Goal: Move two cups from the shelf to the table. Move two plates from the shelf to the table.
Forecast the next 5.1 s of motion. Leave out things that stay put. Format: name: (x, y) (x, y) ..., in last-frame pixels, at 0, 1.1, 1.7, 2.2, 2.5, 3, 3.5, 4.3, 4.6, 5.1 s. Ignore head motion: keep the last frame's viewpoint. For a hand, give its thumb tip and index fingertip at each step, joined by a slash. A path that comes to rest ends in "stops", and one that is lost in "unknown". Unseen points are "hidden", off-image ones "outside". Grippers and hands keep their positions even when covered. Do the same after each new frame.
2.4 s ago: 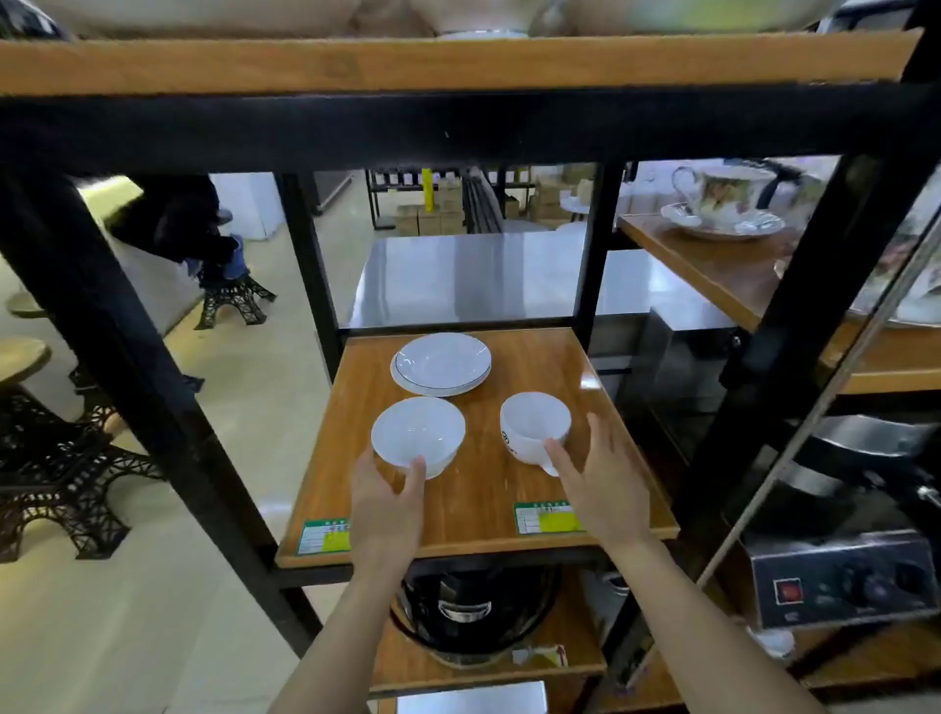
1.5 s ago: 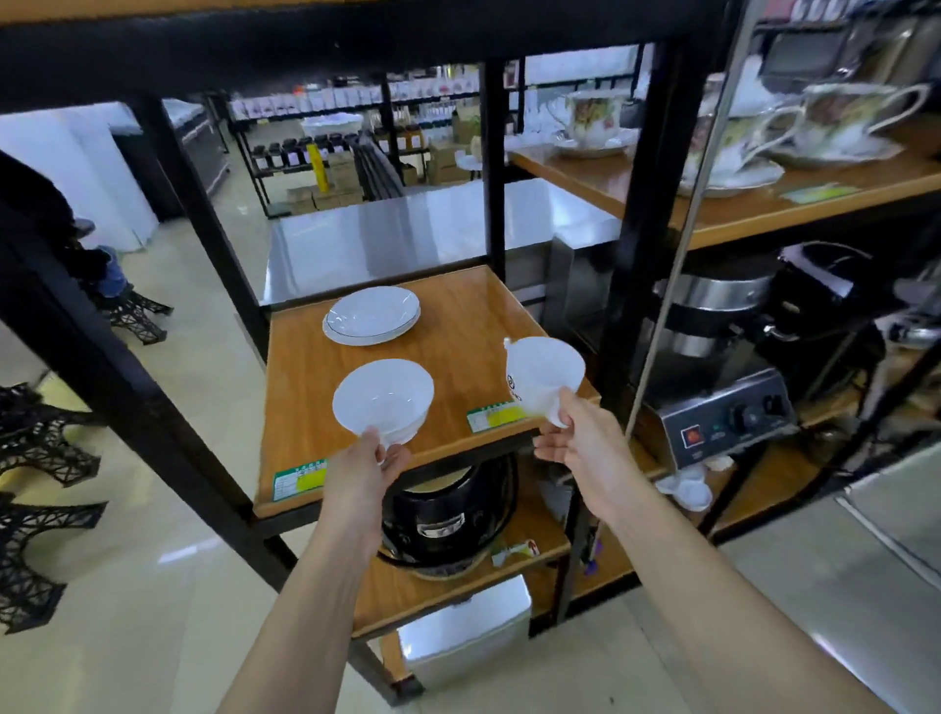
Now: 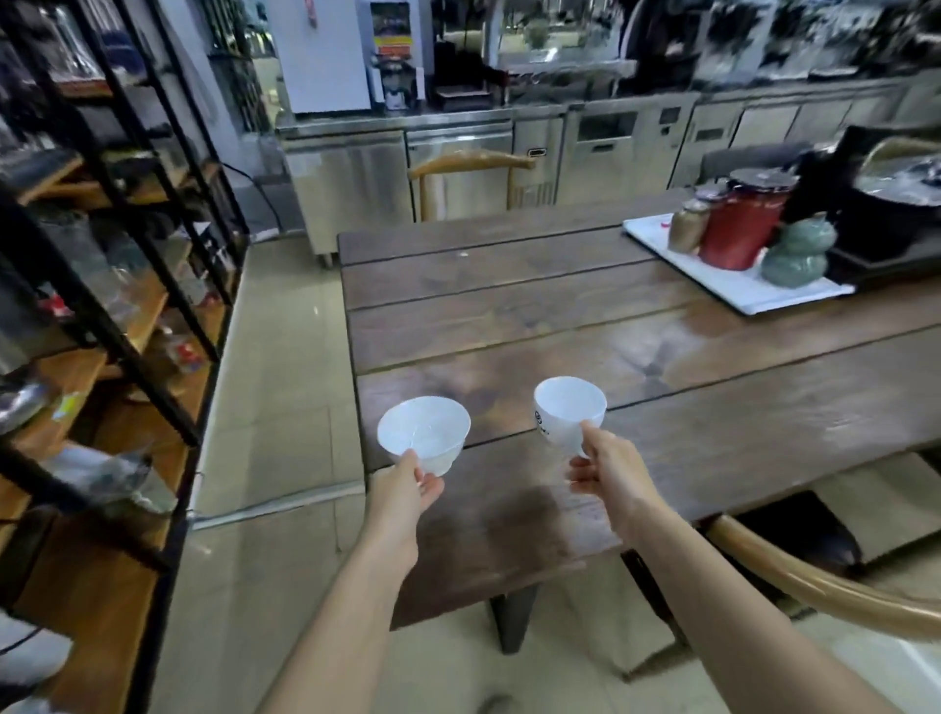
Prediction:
wide white cup: (423, 433) (487, 377) stops
small white cup with logo: (569, 411) (593, 362) stops
left hand: (415, 454)/(428, 467) (495, 399)/(507, 416) (445, 432)/(386, 419) unknown
right hand: (583, 425)/(571, 439) (606, 376)/(598, 391) (542, 414)/(548, 358) outside unknown

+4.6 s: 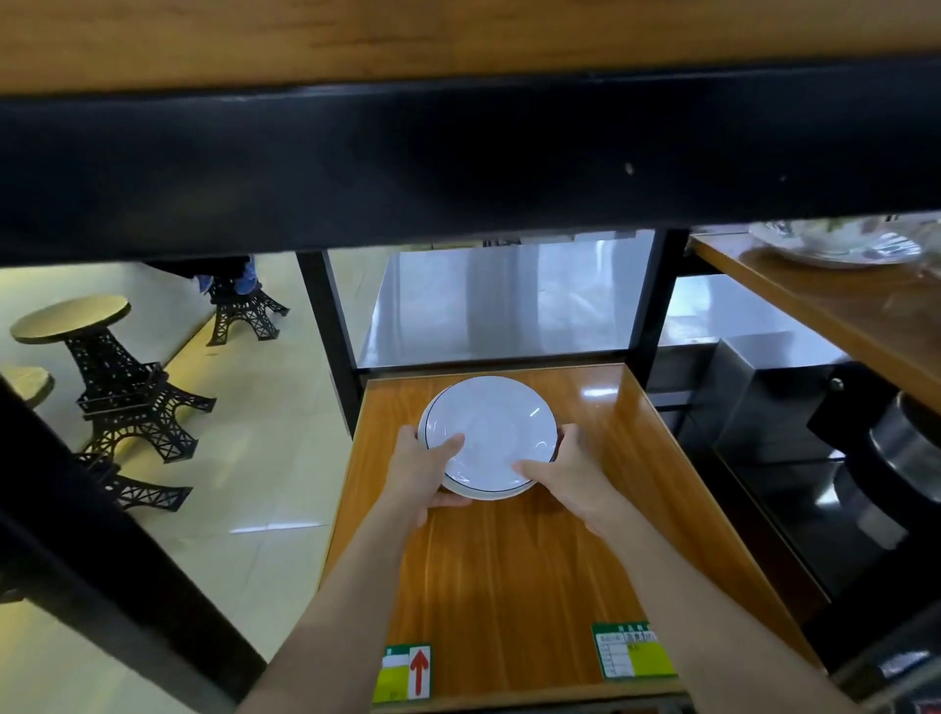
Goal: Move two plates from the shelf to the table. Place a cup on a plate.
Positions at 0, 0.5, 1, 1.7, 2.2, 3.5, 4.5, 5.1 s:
white saucer with dark rim: (490, 433) (544, 543) outside hidden hidden hidden hidden hidden
left hand: (462, 434)/(433, 427) (513, 561)/(487, 546) outside unknown
right hand: (508, 462)/(543, 431) (588, 558)/(617, 519) outside unknown

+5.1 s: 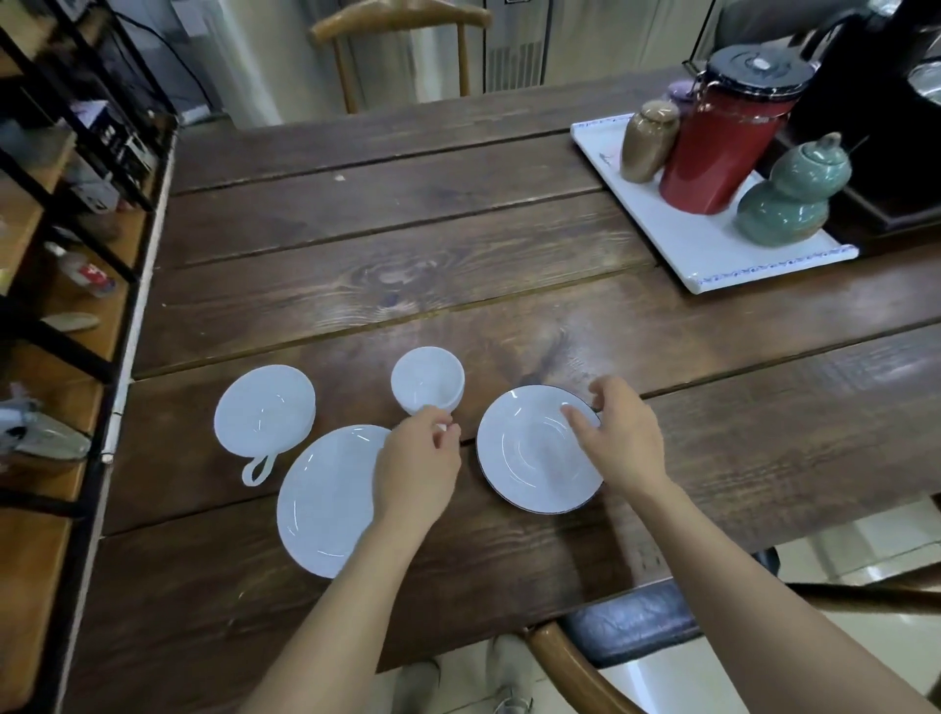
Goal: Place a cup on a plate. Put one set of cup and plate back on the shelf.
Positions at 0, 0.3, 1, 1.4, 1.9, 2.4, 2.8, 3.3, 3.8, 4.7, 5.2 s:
wide white cup: (265, 412) (265, 412) (265, 412) (265, 412) (265, 412) (265, 412) (265, 412) (268, 407) (327, 456) (349, 483) (292, 479)
small white cup with logo: (428, 381) (428, 381) (486, 375) (548, 421) (551, 433) stops
plain white plate: (338, 499) (338, 499) (338, 499) (338, 499) (338, 499) (338, 499) (338, 499) (338, 499) (338, 499) (348, 516) (295, 514)
left hand: (447, 419)/(444, 407) (416, 418)/(376, 349) (477, 407)/(462, 349) (539, 455)/(527, 393) (534, 464)/(527, 401) (335, 433)/(302, 374) (236, 461)/(202, 405) (245, 444)/(230, 400) (304, 496)/(286, 440) (292, 480)/(298, 488) (237, 492)/(241, 485)
right hand: (567, 401)/(590, 389) (469, 399)/(482, 347) (496, 405)/(502, 352) (560, 456)/(572, 402) (593, 465)/(587, 403) (398, 426)/(418, 352) (302, 449)/(318, 374) (279, 444)/(296, 382) (341, 495)/(355, 430) (378, 471)/(396, 491) (317, 467)/(343, 479)

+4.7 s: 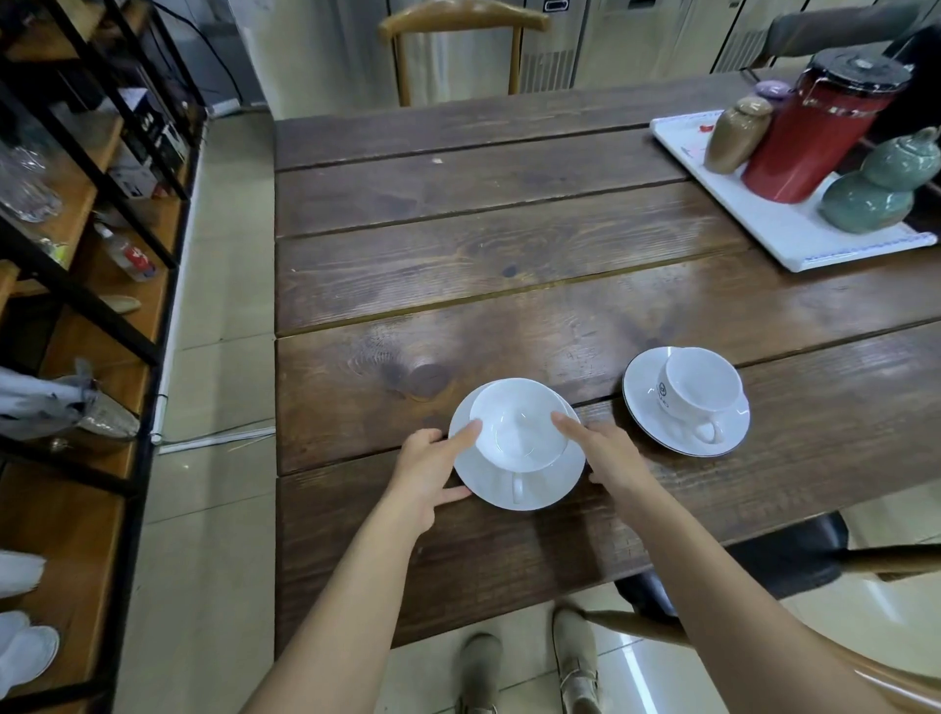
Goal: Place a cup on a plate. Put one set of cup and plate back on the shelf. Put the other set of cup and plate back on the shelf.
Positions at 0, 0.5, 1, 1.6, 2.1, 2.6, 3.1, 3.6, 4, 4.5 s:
wide white cup: (519, 425) (486, 416) (160, 694) hidden hidden hidden hidden hidden hidden hidden
plain white plate: (518, 456) (487, 449) (218, 712) hidden hidden hidden hidden hidden hidden hidden
left hand: (478, 418)/(464, 432) (449, 420)/(426, 424) outside unknown
right hand: (552, 413)/(555, 436) (519, 401)/(527, 418) (206, 612)/(257, 578) unknown

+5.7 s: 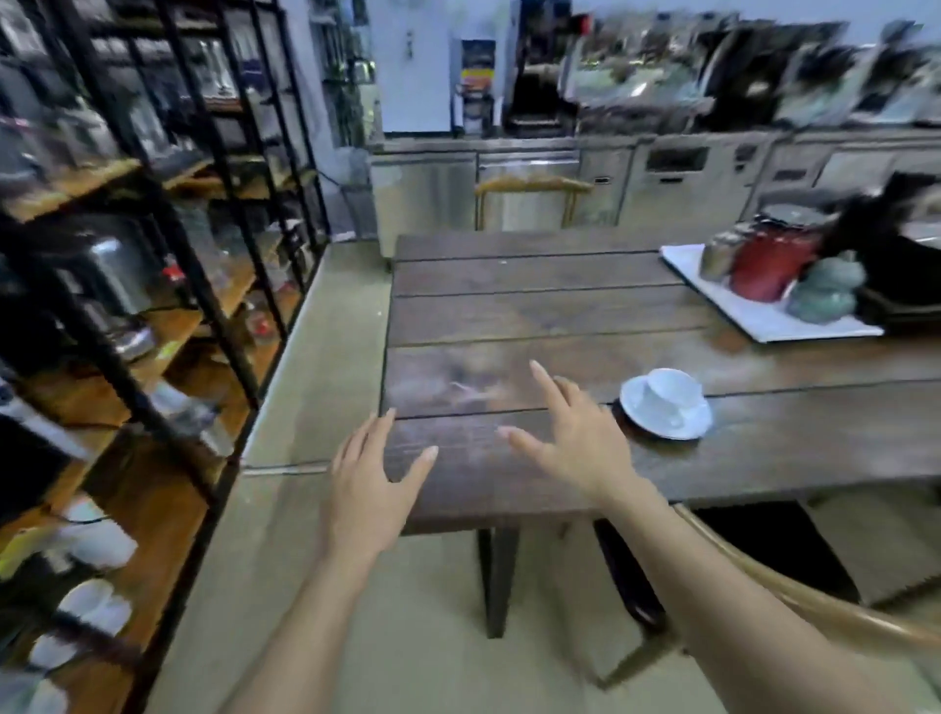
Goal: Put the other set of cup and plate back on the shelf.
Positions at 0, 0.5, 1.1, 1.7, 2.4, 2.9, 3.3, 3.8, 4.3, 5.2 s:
small white cup with logo: (672, 396) (672, 396) (675, 392) (623, 362) (330, 607) hidden hidden hidden hidden hidden
white saucer with dark rim: (665, 411) (665, 411) (667, 410) (618, 382) (339, 629) outside hidden hidden hidden hidden
left hand: (441, 447)/(392, 412) (632, 382)/(605, 354) (659, 389)/(642, 394) (612, 355)/(589, 360) (304, 650)/(270, 654) unknown
right hand: (500, 424)/(533, 355) (692, 383)/(734, 362) (693, 381)/(707, 411) (646, 355)/(651, 372) (361, 584)/(380, 578) unknown

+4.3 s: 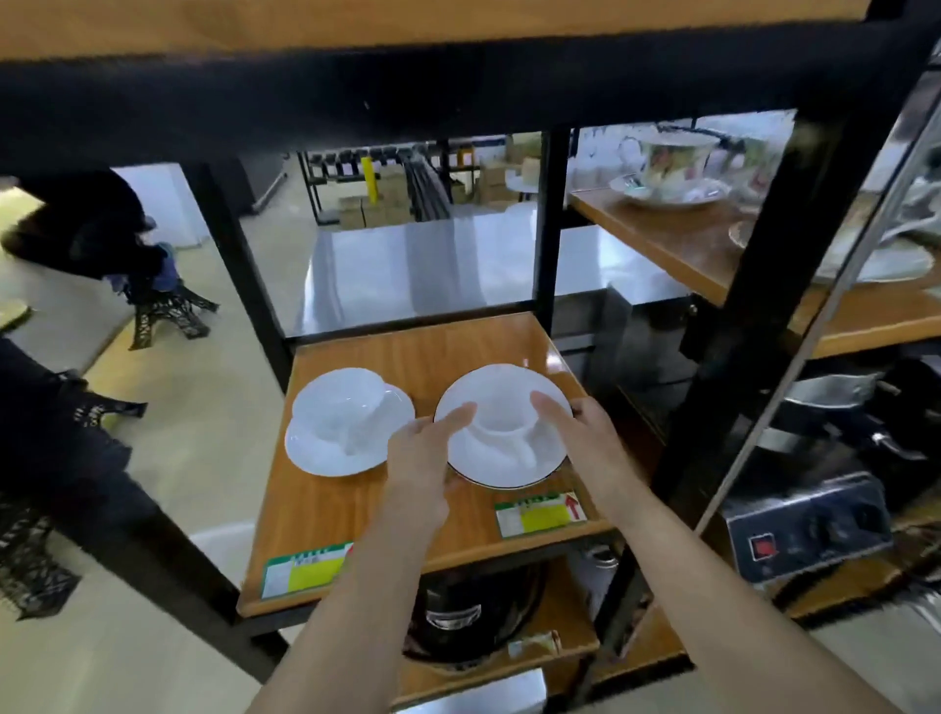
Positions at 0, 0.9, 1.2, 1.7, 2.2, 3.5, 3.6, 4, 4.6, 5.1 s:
small white cup with logo: (501, 405) (494, 373) (496, 374) (497, 376) (496, 376) (496, 376) (496, 376) (496, 376) (498, 377) (485, 379)
white saucer with dark rim: (503, 431) (498, 407) (497, 409) (497, 409) (497, 409) (497, 409) (497, 409) (497, 409) (501, 405) (488, 405)
left hand: (478, 404)/(457, 414) (474, 366)/(452, 381) (458, 360)/(432, 358) (495, 394)/(473, 357) (416, 336)/(401, 317) (303, 372)/(287, 360) (349, 365)/(335, 350) (473, 421)/(440, 418) (480, 427)/(459, 415) (468, 426)/(448, 415)
right hand: (537, 396)/(543, 403) (520, 361)/(530, 386) (534, 351)/(548, 360) (528, 381)/(518, 352) (531, 340)/(532, 314) (446, 351)/(444, 337) (477, 342)/(478, 331) (540, 387)/(559, 381) (537, 394)/(541, 383) (521, 397)/(524, 377)

